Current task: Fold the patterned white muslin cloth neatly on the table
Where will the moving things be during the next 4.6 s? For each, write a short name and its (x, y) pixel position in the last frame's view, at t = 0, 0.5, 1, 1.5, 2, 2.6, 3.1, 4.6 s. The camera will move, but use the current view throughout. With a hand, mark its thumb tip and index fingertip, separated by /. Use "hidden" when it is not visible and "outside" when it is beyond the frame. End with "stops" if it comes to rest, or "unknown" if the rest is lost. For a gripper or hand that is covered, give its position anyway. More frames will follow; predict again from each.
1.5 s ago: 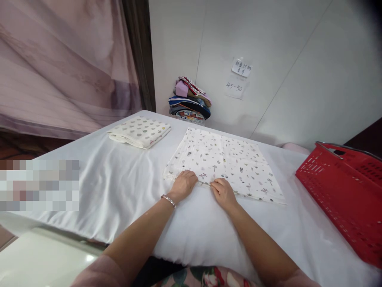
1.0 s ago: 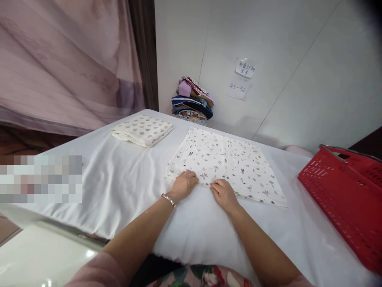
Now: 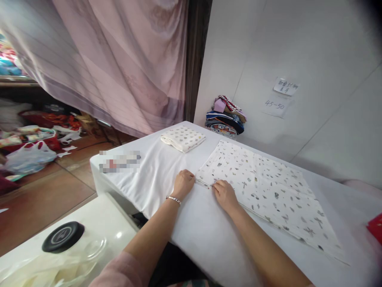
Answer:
white patterned muslin cloth: (264, 186) (263, 186) (263, 184) (264, 186) (261, 185) (262, 185) (261, 183) (256, 180)
right hand: (214, 188)/(212, 189) (201, 182)/(200, 182) (205, 177)/(202, 180) (205, 177)/(203, 179) (202, 179)/(200, 183) (205, 181)/(201, 182) (210, 186)/(208, 186) (228, 196)/(224, 198)

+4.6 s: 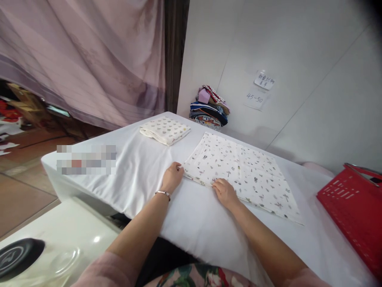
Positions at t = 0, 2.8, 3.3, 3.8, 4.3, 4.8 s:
white patterned muslin cloth: (240, 169) (229, 163) (233, 164) (232, 167) (235, 168) (237, 168)
right hand: (215, 186)/(211, 188) (296, 212)/(300, 220) (297, 217)/(301, 221) (296, 228)/(299, 234) (274, 218)/(269, 218) (279, 216)/(272, 216)

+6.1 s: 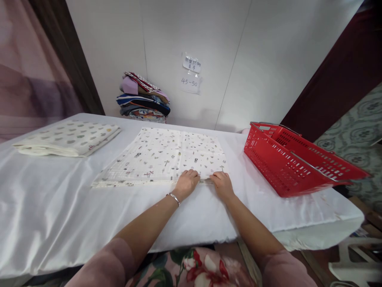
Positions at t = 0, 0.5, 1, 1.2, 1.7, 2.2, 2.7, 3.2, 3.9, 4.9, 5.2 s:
right hand: (213, 179)/(209, 179) (212, 181)/(208, 180) (211, 183)/(208, 183) (211, 183)/(208, 182) (212, 185)/(209, 184) (214, 186)/(209, 185) (216, 180)/(209, 180) (211, 175)/(208, 175) (232, 181)/(234, 187) (229, 182)/(228, 183) (223, 182)/(221, 185)

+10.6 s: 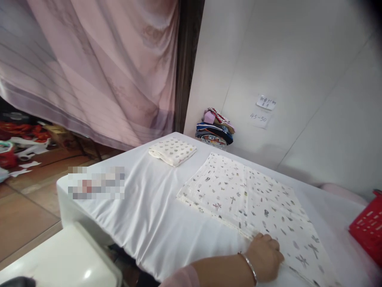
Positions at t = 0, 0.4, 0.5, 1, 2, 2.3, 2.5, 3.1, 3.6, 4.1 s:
white patterned muslin cloth: (251, 203) (248, 200) (248, 199) (240, 192) stops
left hand: (278, 265)/(277, 263) (266, 255)/(264, 253) (254, 244)/(253, 245) (202, 197)/(198, 202) unknown

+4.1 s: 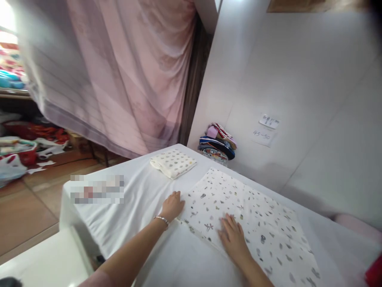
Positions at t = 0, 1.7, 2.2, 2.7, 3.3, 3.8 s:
white patterned muslin cloth: (245, 222) (248, 220) (257, 219) (264, 243) (268, 237) (262, 237)
left hand: (183, 201)/(181, 197) (214, 173)/(213, 177) unknown
right hand: (219, 231)/(220, 220) (207, 208)/(206, 208) (259, 228)/(255, 223) unknown

